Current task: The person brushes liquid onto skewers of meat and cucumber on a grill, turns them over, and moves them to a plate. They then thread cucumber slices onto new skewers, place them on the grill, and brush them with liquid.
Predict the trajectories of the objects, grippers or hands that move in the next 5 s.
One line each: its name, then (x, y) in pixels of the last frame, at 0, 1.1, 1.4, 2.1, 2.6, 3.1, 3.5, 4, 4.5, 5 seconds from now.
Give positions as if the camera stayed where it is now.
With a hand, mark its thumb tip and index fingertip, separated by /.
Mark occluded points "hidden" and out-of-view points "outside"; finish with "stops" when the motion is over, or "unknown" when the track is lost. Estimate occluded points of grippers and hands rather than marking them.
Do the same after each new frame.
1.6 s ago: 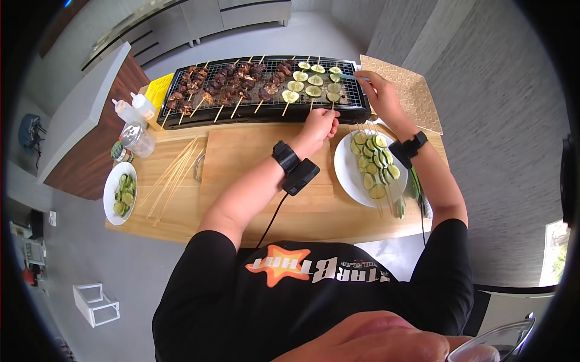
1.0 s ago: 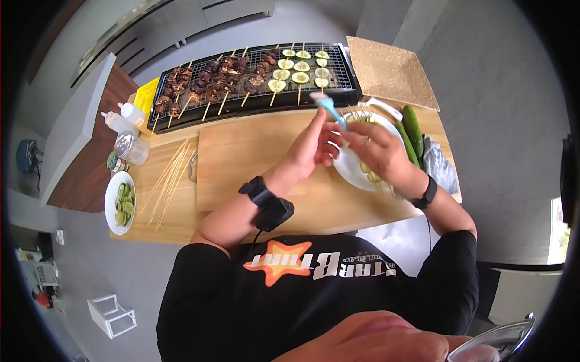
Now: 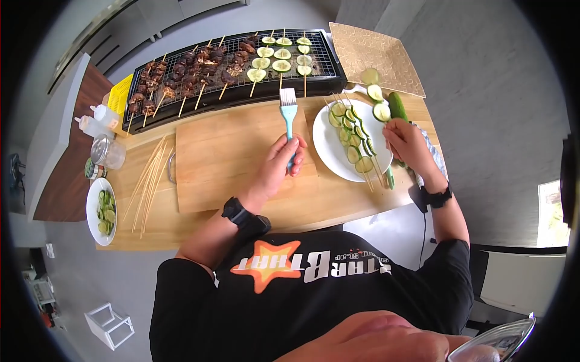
light blue basting brush: (289, 120) (315, 97) (327, 44) (342, 79) (351, 47) (335, 73) (346, 72) (273, 128) (222, 155) (184, 169)
cucumber slice skewer: (376, 94) (317, 57) (319, 58) (321, 57) (322, 55) (320, 56) (322, 60) (322, 60) (317, 59) (338, 50)
left hand: (294, 140)/(303, 147) (314, 108)/(323, 116) (326, 88)/(330, 93) (329, 90)/(334, 93) (329, 83)/(333, 89) (329, 87)/(332, 92) (320, 88)/(323, 95) (279, 147)/(289, 155) (231, 178)/(241, 183) (194, 189)/(203, 193)
right hand: (385, 131)/(388, 138) (324, 148)/(310, 141) (342, 66)/(336, 57) (359, 82)/(355, 76) (371, 55)/(368, 50) (356, 78)/(353, 73) (357, 104)/(352, 93) (342, 174)/(339, 157) (319, 93)/(331, 95) (353, 95)/(356, 96)

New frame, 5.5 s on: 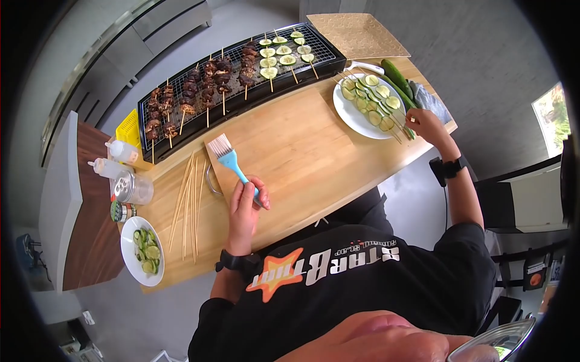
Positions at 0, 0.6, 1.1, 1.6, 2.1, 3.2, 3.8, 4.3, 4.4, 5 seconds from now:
light blue basting brush: (233, 166) (232, 166) (239, 172) (239, 173) (240, 172) (236, 170) (238, 167) (238, 167) (241, 167) (274, 135)
cucumber slice skewer: (304, 50) (304, 50) (320, 47) (382, 94) hidden hidden hidden hidden hidden hidden
cucumber slice skewer: (285, 52) (285, 52) (285, 52) (285, 52) (285, 52) (291, 55) (368, 67) (384, 94) stops
cucumber slice skewer: (268, 62) (268, 62) (268, 62) (268, 62) (268, 62) (268, 62) (357, 86) (373, 100) stops
left hand: (249, 183)/(259, 186) (247, 183)/(258, 185) (251, 189)/(263, 191) (252, 190)/(263, 192) (253, 189)/(265, 191) (248, 186)/(258, 187) (249, 184)/(260, 186) (250, 183)/(261, 186) (251, 182)/(262, 185) (282, 151)/(294, 157)
right hand: (408, 123)/(411, 120) (329, 83)/(336, 81) (341, 76)/(344, 82) (408, 115)/(410, 117) (351, 97)/(358, 95) (275, 80)/(272, 89) (394, 111)/(397, 125) (407, 120)/(412, 136) (408, 121)/(416, 132) (411, 114)/(420, 121)

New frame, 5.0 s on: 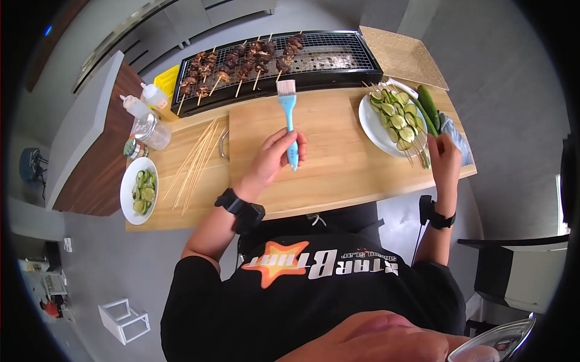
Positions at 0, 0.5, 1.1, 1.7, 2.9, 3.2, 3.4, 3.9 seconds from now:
light blue basting brush: (289, 116) (329, 104) (306, 24) (302, 68) (326, 44) (315, 67) (337, 68) (377, 97)
dark grilled meat skewer: (288, 55) (288, 55) (288, 55) (289, 53) (304, 52) (303, 54) (303, 54) (298, 103)
left hand: (292, 133)/(302, 142) (327, 112)/(340, 123) (274, 68)/(292, 81) (281, 76)/(293, 78) (292, 70)/(290, 74) (290, 72)/(288, 75) (287, 72)/(285, 74) (263, 123)/(261, 123)
right hand: (429, 138)/(436, 147) (338, 148)/(335, 114) (311, 29)/(308, 22) (315, 65)/(309, 64) (329, 52)/(326, 48) (324, 71)/(321, 66) (350, 82)/(345, 74) (393, 113)/(388, 104)

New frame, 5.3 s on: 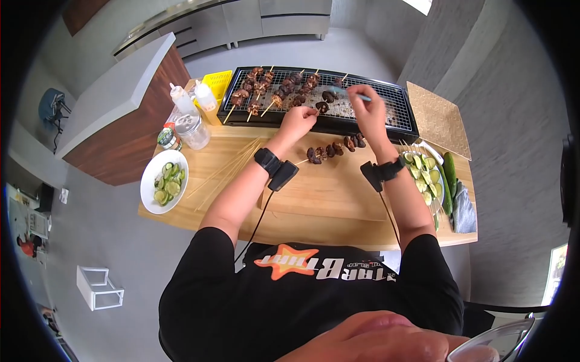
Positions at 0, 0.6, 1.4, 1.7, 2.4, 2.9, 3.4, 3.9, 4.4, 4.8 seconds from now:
light blue basting brush: (353, 94) (359, 89) (413, 146) (407, 153) (356, 100) (359, 87) (367, 87) (326, 98) (353, 88) (336, 97)
dark grilled meat skewer: (330, 96) (336, 95) (354, 140) (342, 159) stops
dark grilled meat skewer: (305, 91) (305, 91) hidden hidden (306, 93) (327, 97) (326, 97) (322, 89) (318, 97) (320, 97)
left hand: (315, 117)/(316, 113) (319, 112)/(319, 110) (312, 153)/(315, 150) (312, 179)/(308, 176) (295, 117)/(293, 115) (298, 114)/(301, 112) (296, 113)/(299, 112) (295, 105)/(296, 107) (294, 109)/(294, 110) (294, 110)/(296, 109)
right hand: (348, 96)/(347, 94) (364, 92)/(363, 90) (428, 158)/(423, 153) (423, 165)/(418, 161) (360, 102)/(358, 99) (360, 85)/(359, 86) (372, 85)/(371, 84) (336, 98)/(333, 95) (364, 81)/(361, 82) (338, 101)/(336, 98)

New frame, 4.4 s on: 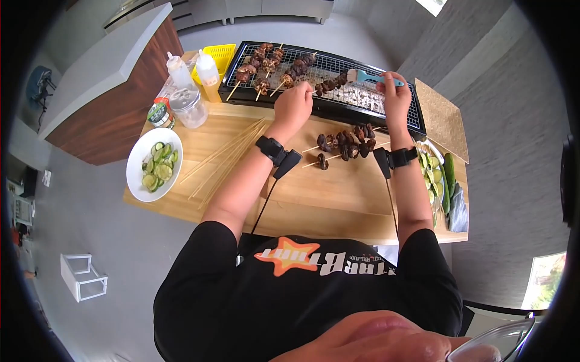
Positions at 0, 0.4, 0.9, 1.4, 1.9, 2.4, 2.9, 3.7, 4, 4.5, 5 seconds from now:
light blue basting brush: (374, 79) (359, 86) (418, 138) (437, 168) (427, 172) (419, 165) (383, 98) (362, 81) (351, 85) (345, 75) (362, 70)
dark grilled meat skewer: (333, 82) (335, 82) (353, 83) (356, 170) (356, 185) stops
dark grilled meat skewer: (297, 69) (297, 69) (297, 69) (297, 69) (297, 69) (303, 69) (338, 80) (335, 82) (331, 82) (333, 79) (335, 77)
left hand: (309, 92)/(308, 93) (309, 93)/(310, 92) (323, 95)/(322, 92) (322, 178)/(323, 175) (311, 131)/(304, 119) (288, 88)/(287, 86) (309, 90)/(311, 91) (308, 89)/(310, 89) (307, 86)/(307, 88) (304, 85)/(305, 84) (304, 85)/(305, 84)
right hand: (387, 75)/(382, 74) (361, 90)/(359, 88) (440, 154)/(432, 144) (453, 191)/(448, 180) (444, 190)/(438, 180) (438, 179)/(432, 170) (394, 99)/(388, 93) (369, 79)/(368, 76) (364, 84)/(359, 80) (361, 70)/(357, 67) (371, 66)/(368, 64)

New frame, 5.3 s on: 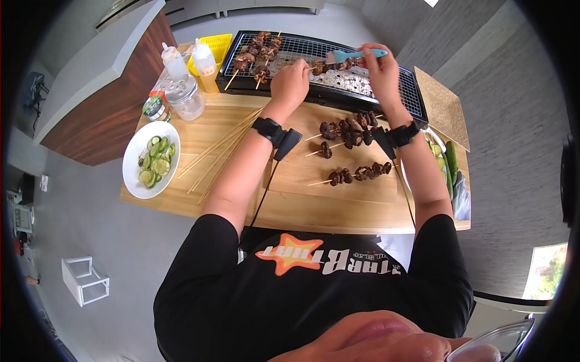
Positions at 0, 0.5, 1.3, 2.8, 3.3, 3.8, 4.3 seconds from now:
light blue basting brush: (354, 55) (352, 57) (435, 169) (422, 176) (422, 166) (374, 80) (350, 47)
dark grilled meat skewer: (339, 65) (338, 67) (351, 72) (352, 156) stops
dark grilled meat skewer: (268, 55) (268, 55) (268, 55) (268, 56) (288, 45) (318, 60) (320, 62)
left hand: (306, 70)/(305, 69) (304, 73)/(304, 72) (311, 79)/(312, 78) (283, 95)/(272, 93) (267, 65)/(265, 65) (286, 66)/(286, 66) (285, 67)/(285, 67)
right hand: (366, 50)/(364, 48) (366, 52)/(364, 50) (451, 178)/(448, 170) (435, 189)/(433, 180) (434, 175)/(432, 166) (385, 78)/(379, 74) (357, 42)/(355, 41)

